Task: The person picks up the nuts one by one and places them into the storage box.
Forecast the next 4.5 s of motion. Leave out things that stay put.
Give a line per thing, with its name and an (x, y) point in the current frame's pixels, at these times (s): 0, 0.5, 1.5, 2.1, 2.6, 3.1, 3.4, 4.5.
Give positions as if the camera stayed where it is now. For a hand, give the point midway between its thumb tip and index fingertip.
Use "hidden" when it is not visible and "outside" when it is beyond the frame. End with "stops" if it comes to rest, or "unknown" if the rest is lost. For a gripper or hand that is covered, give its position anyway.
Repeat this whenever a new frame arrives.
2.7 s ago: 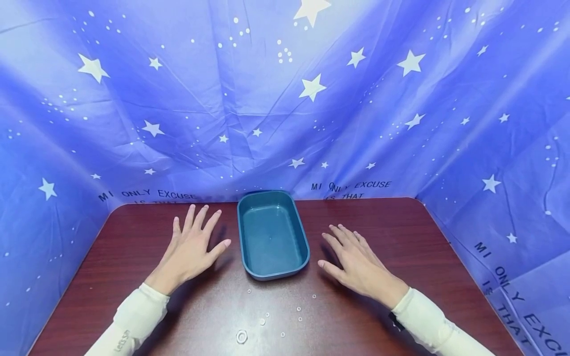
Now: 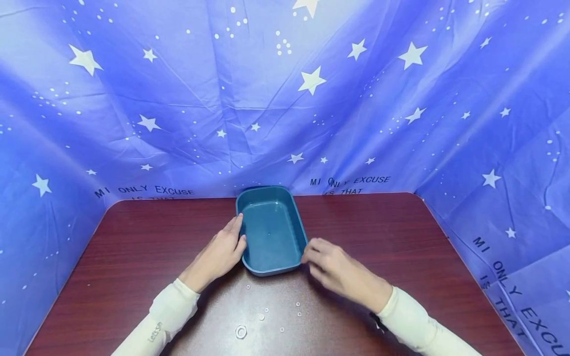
left hand: (250, 224) (250, 224) (251, 224) (250, 223) (251, 224) (248, 225) (247, 225) (243, 234)
right hand: (314, 266) (302, 227) (300, 208) stops

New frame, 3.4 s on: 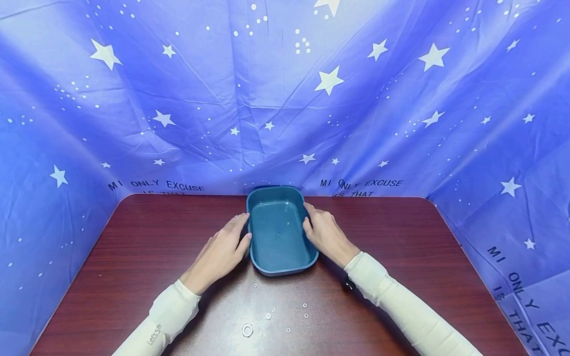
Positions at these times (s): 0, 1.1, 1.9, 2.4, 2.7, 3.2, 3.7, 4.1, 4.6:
left hand: (256, 224) (252, 232) (253, 237) (255, 241) (256, 243) (258, 247) (259, 254) (260, 261) (262, 272)

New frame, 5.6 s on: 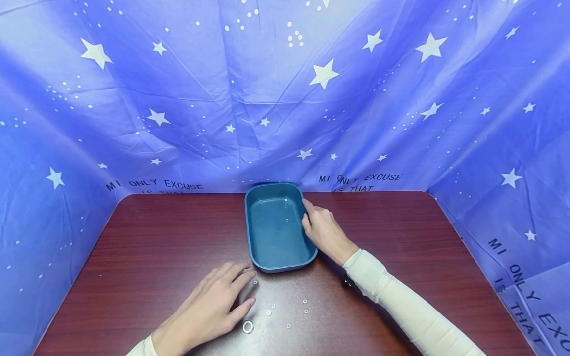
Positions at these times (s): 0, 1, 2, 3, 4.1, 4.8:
left hand: (261, 287) (259, 303) (258, 316) (259, 330) (260, 329) (261, 317)

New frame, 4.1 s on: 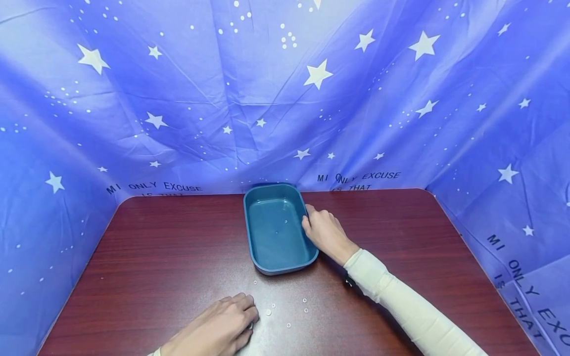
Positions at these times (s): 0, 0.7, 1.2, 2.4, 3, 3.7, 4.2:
left hand: (260, 329) (261, 316) (263, 306) (265, 279) (261, 269) (264, 259) (267, 251)

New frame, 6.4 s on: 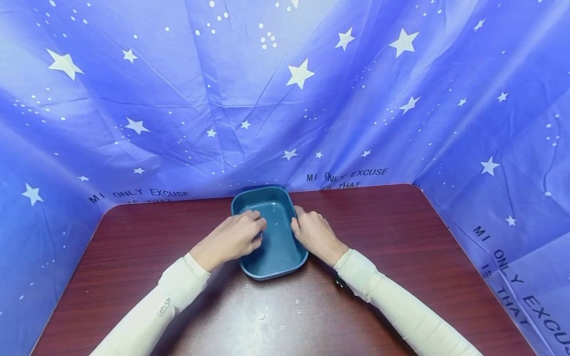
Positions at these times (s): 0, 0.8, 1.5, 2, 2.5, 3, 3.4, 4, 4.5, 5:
left hand: (267, 236) (270, 234) (269, 233) (262, 231) (249, 217) (239, 214) stops

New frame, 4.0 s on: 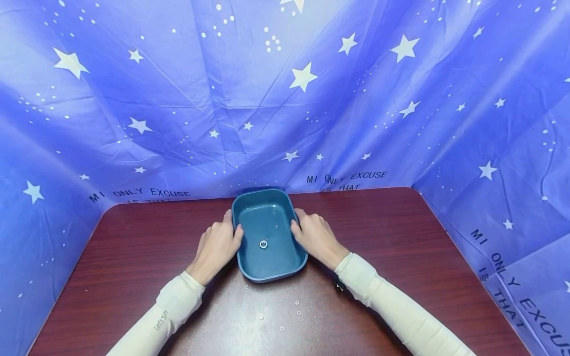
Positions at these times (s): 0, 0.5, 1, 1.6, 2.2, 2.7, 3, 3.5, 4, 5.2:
right hand: (300, 216) (300, 217) (302, 216) (303, 222) (305, 229) (303, 236) (301, 241) (298, 249) (297, 257) (296, 282)

